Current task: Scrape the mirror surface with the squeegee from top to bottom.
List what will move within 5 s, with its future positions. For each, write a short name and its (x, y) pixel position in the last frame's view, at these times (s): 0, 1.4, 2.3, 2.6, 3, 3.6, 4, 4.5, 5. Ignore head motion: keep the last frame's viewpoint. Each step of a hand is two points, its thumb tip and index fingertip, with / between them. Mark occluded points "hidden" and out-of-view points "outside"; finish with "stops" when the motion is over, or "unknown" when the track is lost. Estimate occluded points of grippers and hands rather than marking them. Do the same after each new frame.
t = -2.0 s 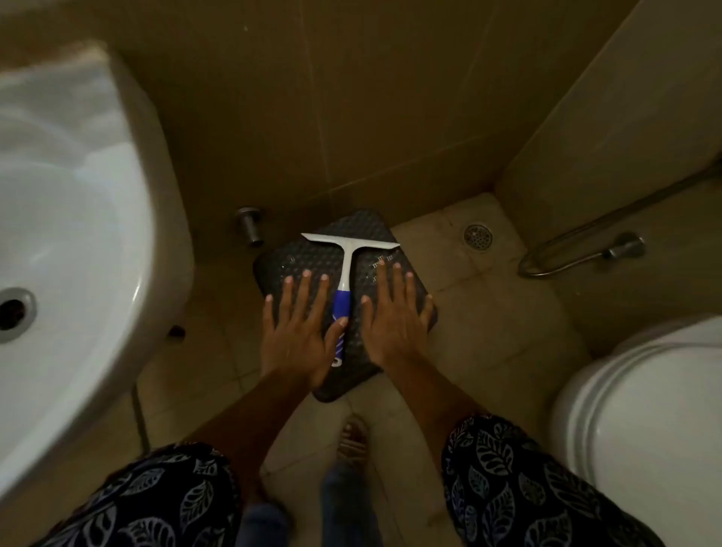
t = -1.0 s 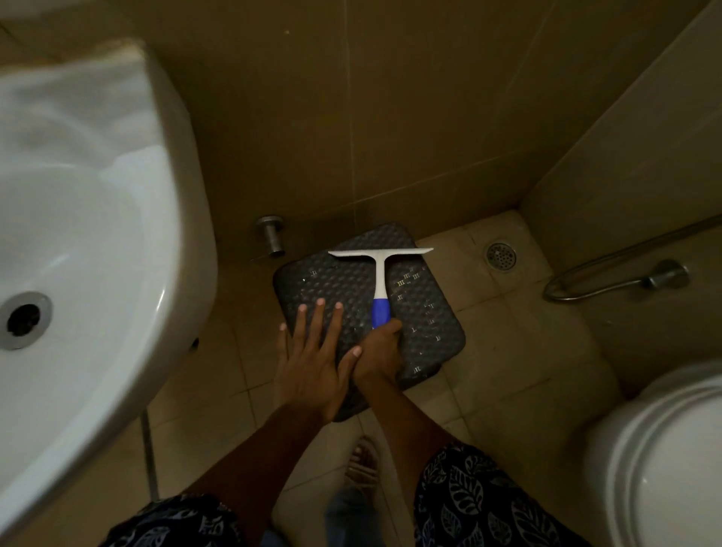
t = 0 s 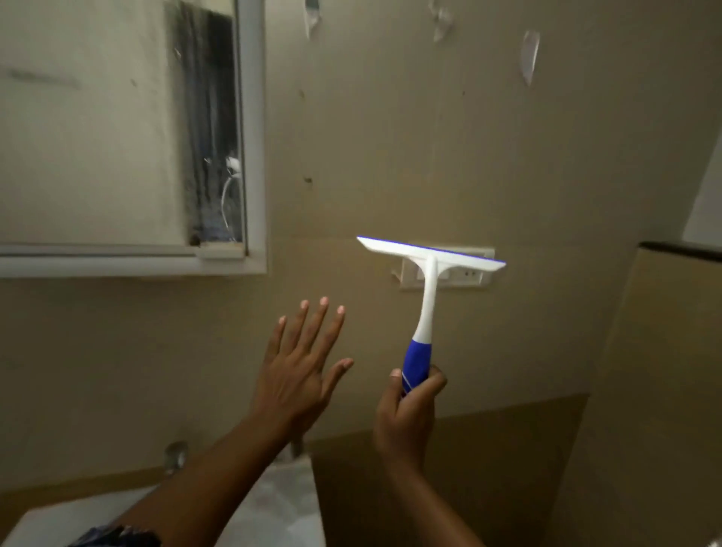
white squeegee with blue handle: (424, 329) outside outside outside outside outside outside (114, 79) (120, 142)
left hand: (349, 352)/(334, 311) outside outside outside outside outside outside outside outside
right hand: (397, 371)/(417, 361) (4, 50)/(49, 34) outside outside outside outside outside (92, 149)/(124, 126) (109, 217)/(141, 194)

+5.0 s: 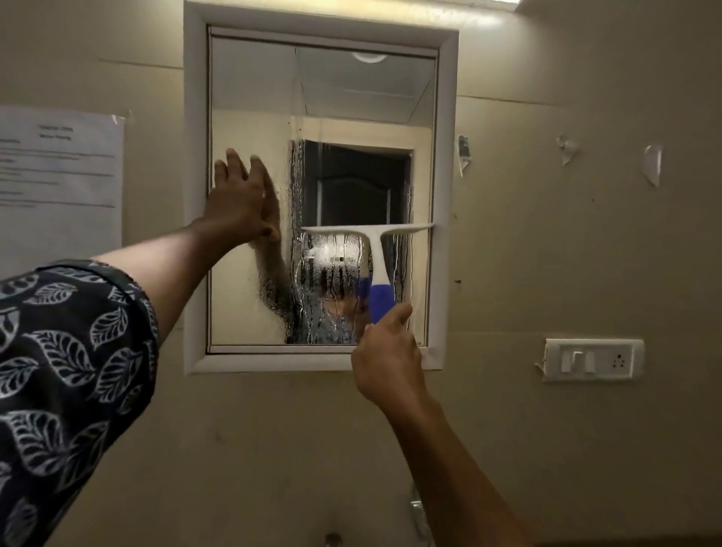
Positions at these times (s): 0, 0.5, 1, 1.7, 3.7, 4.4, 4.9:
white squeegee with blue handle: (380, 277) (375, 104) (378, 73) (374, 179) (358, 150) (374, 185) (378, 160)
left hand: (276, 233)/(251, 151) (274, 232)/(251, 151) (277, 233)/(252, 151) (264, 239)/(254, 157) (241, 226)/(251, 160) stops
right hand: (362, 330)/(383, 312) (363, 143)/(377, 135) (370, 125)/(388, 110) (356, 241)/(377, 220) (341, 212)/(360, 195) (362, 228)/(376, 226) unknown

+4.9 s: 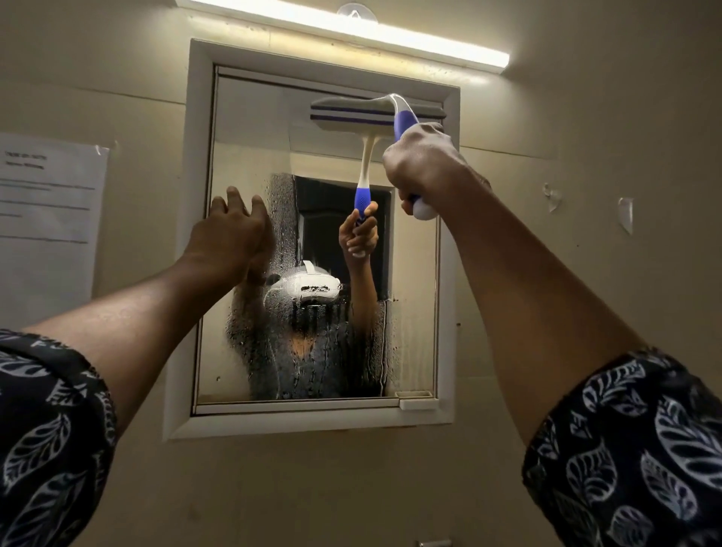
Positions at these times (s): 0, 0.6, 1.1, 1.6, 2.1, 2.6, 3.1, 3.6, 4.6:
white squeegee with blue handle: (401, 207) (401, 180) (400, 332) (378, 215) (291, 120) (282, 120) (280, 181) (282, 348) (287, 127)
left hand: (237, 265)/(253, 193) (240, 275)/(255, 197) (230, 266)/(247, 203) (189, 265)/(202, 169) (183, 275)/(193, 171) (181, 279)/(194, 173) (187, 274)/(191, 171) (185, 272)/(188, 174) (173, 259)/(188, 176)

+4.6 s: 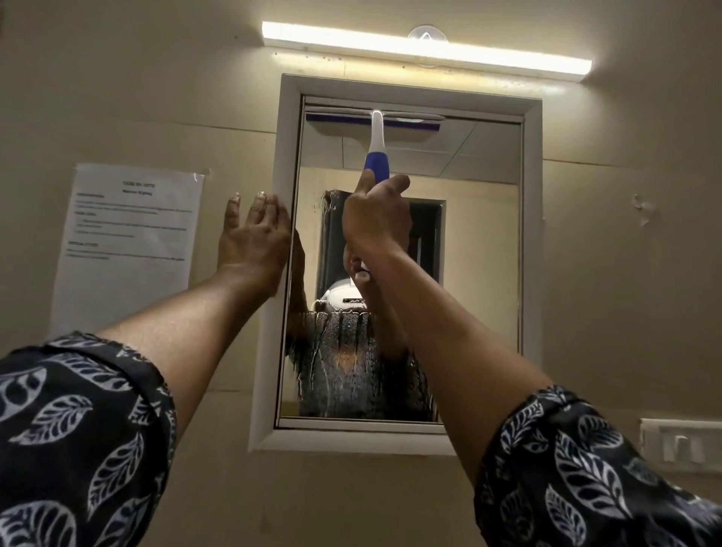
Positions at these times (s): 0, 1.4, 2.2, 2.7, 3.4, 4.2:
white squeegee with blue handle: (377, 150) (362, 306) (401, 143) (375, 138) (362, 349) (462, 187)
left hand: (262, 277)/(278, 199) (271, 287)/(280, 199) (270, 286)/(281, 198) (269, 286)/(279, 197) (274, 288)/(280, 198) (275, 275)/(280, 200)
right hand: (367, 168)/(378, 177) (348, 336)/(334, 353) (402, 160)/(376, 195) (373, 156)/(357, 188) (359, 379)/(339, 389) (467, 198)/(438, 231)

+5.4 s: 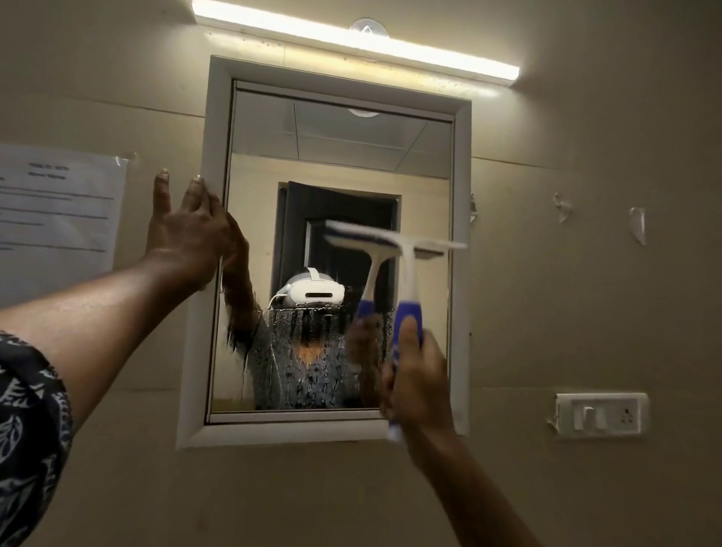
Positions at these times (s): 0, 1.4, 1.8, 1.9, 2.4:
white squeegee with blue handle: (408, 295) (291, 376) (283, 470) (281, 484) (385, 302)
right hand: (404, 308)/(383, 323) (276, 415)/(262, 410) (276, 509)/(267, 516) outside (387, 304)/(367, 330)

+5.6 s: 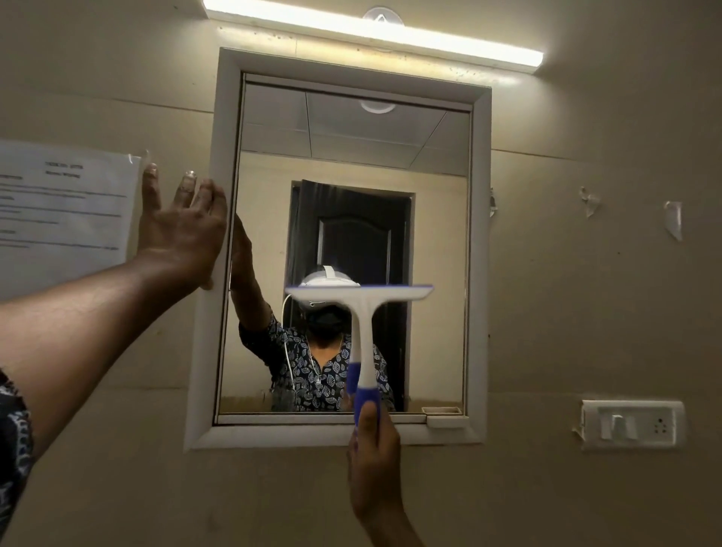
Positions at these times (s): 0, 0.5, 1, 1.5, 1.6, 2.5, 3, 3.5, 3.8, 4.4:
white squeegee with blue handle: hidden hidden hidden (320, 175) (321, 171) (296, 363) (318, 356) (345, 347) (408, 158) (410, 282)

